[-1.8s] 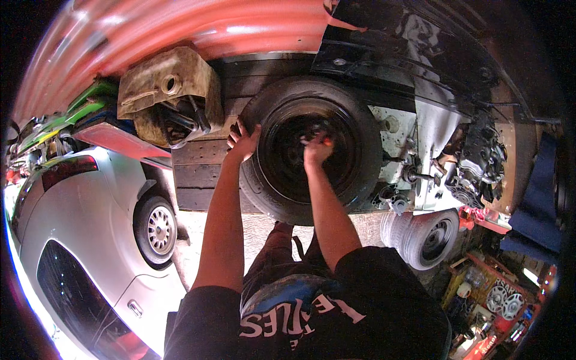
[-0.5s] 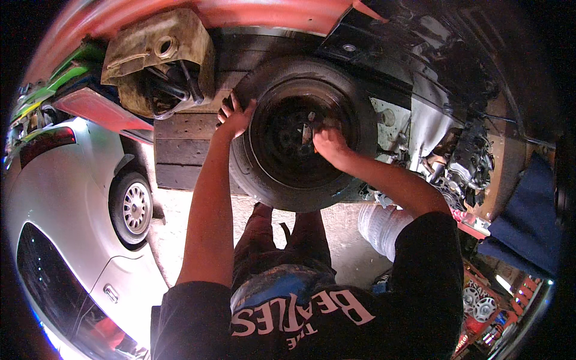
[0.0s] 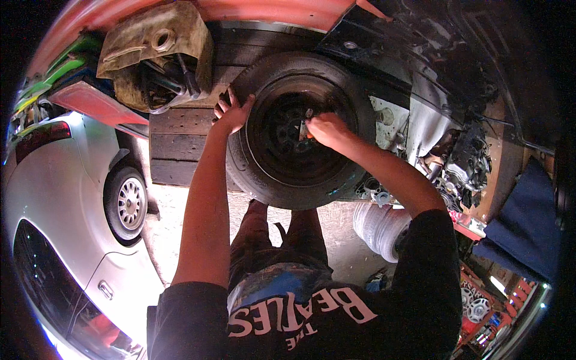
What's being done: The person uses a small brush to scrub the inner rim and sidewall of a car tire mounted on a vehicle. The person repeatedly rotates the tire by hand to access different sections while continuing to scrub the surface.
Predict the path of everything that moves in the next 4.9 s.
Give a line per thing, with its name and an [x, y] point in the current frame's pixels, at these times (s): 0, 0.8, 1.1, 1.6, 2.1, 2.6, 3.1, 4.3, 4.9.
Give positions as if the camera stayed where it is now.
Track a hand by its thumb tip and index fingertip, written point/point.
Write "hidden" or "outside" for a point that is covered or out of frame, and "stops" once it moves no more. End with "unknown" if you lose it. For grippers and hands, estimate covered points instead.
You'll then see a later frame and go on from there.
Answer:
small brush with orange handle: [310, 126] [358, 99] [353, 127] [348, 114] [340, 106] [331, 106] [322, 131] [294, 130] [290, 111]
right hand: [308, 127]/[312, 129] [343, 106]/[350, 109] [345, 127]/[351, 126] [340, 117]/[345, 115] [333, 105]/[340, 104] [322, 106]/[328, 109] [316, 128]/[323, 134] [285, 134]/[292, 136] [287, 109]/[283, 117]

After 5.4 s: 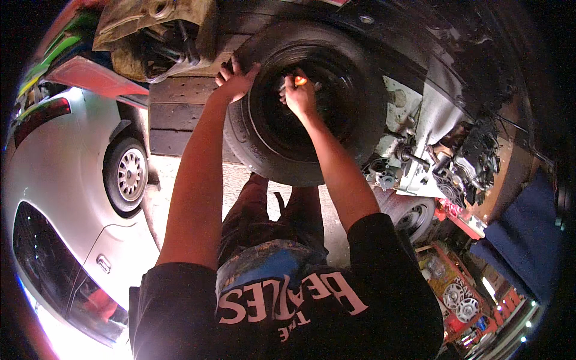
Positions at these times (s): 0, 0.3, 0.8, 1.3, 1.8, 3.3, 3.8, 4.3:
small brush with orange handle: [296, 82] [300, 105] [292, 120] [318, 80] [334, 84] [258, 103] [293, 76] [321, 78]
right hand: [284, 78]/[284, 79] [290, 108]/[294, 111] [284, 125]/[289, 118] [308, 79]/[316, 73] [324, 79]/[327, 80] [251, 108]/[247, 96] [286, 73]/[292, 74] [318, 68]/[318, 68]

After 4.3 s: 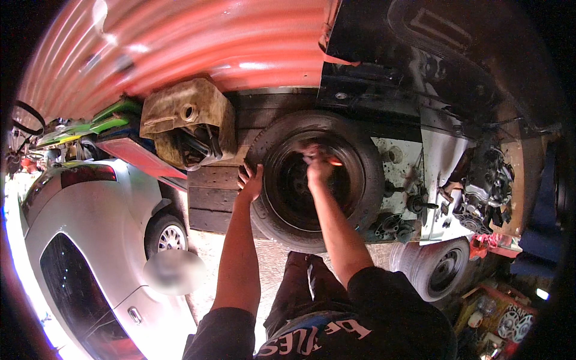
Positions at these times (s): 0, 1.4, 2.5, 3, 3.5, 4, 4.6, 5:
small brush with orange handle: [320, 156] [321, 157] [310, 166] [301, 198] [297, 162] [328, 147] [324, 152] [316, 156]
left hand: [264, 170]/[253, 161] [258, 171]/[251, 163] [251, 172]/[244, 164] [252, 174]/[249, 165] [258, 173]/[258, 163] [260, 176]/[242, 164] [264, 170]/[246, 160] [258, 173]/[238, 164]
right hand: [315, 148]/[315, 147] [319, 152]/[318, 149] [302, 165]/[306, 169] [293, 207]/[293, 204] [290, 156]/[290, 156] [317, 144]/[317, 148] [319, 142]/[314, 140] [310, 150]/[308, 154]

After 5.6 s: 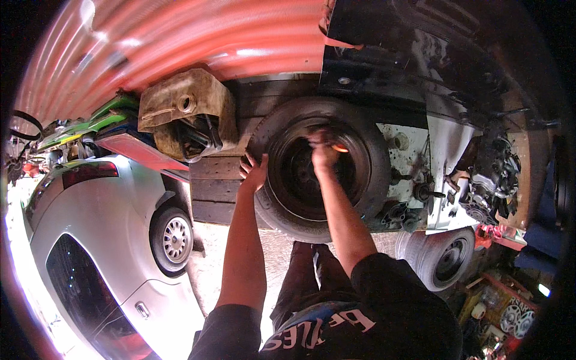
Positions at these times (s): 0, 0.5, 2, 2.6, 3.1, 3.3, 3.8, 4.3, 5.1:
small brush with orange handle: [328, 142] [338, 175] [327, 177] [341, 163] [360, 134] [348, 122] [291, 109] [378, 169] [379, 125]
left hand: [271, 161]/[256, 150] [262, 164]/[243, 156] [264, 160]/[240, 157] unknown
right hand: [317, 134]/[313, 136] [338, 180]/[340, 178] [329, 184]/[325, 169] [338, 168]/[342, 157] [352, 136]/[355, 130] [343, 127]/[346, 120] [290, 116]/[294, 111] [371, 169]/[378, 161] [370, 127]/[378, 123]

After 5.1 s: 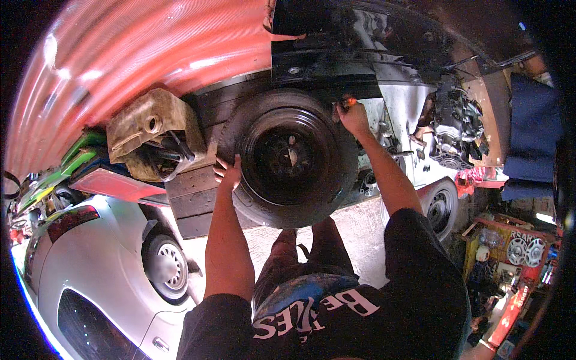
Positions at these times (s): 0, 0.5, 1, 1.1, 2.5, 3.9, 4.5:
small brush with orange handle: [345, 104] [322, 219] [334, 216] [316, 224] [316, 153] [307, 141] [314, 138]
right hand: [337, 108]/[343, 103] [321, 221]/[324, 206] [328, 215]/[333, 200] [315, 225]/[319, 211] [305, 138]/[304, 138] [295, 130]/[295, 127] [300, 128]/[299, 129]

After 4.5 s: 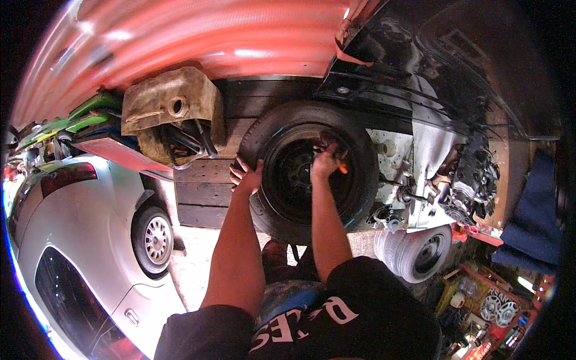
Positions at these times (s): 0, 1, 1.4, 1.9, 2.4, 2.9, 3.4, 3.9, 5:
small brush with orange handle: [335, 157] [321, 198] [298, 168] [296, 188] [304, 160] [300, 187] [294, 177] [310, 166] [340, 160]
right hand: [324, 145]/[322, 145] [316, 205]/[316, 201] [287, 167]/[287, 172] [287, 188]/[292, 173] [300, 162]/[303, 156] [294, 184]/[296, 179] [284, 174]/[287, 164] [299, 168]/[299, 162] [333, 164]/[333, 155]

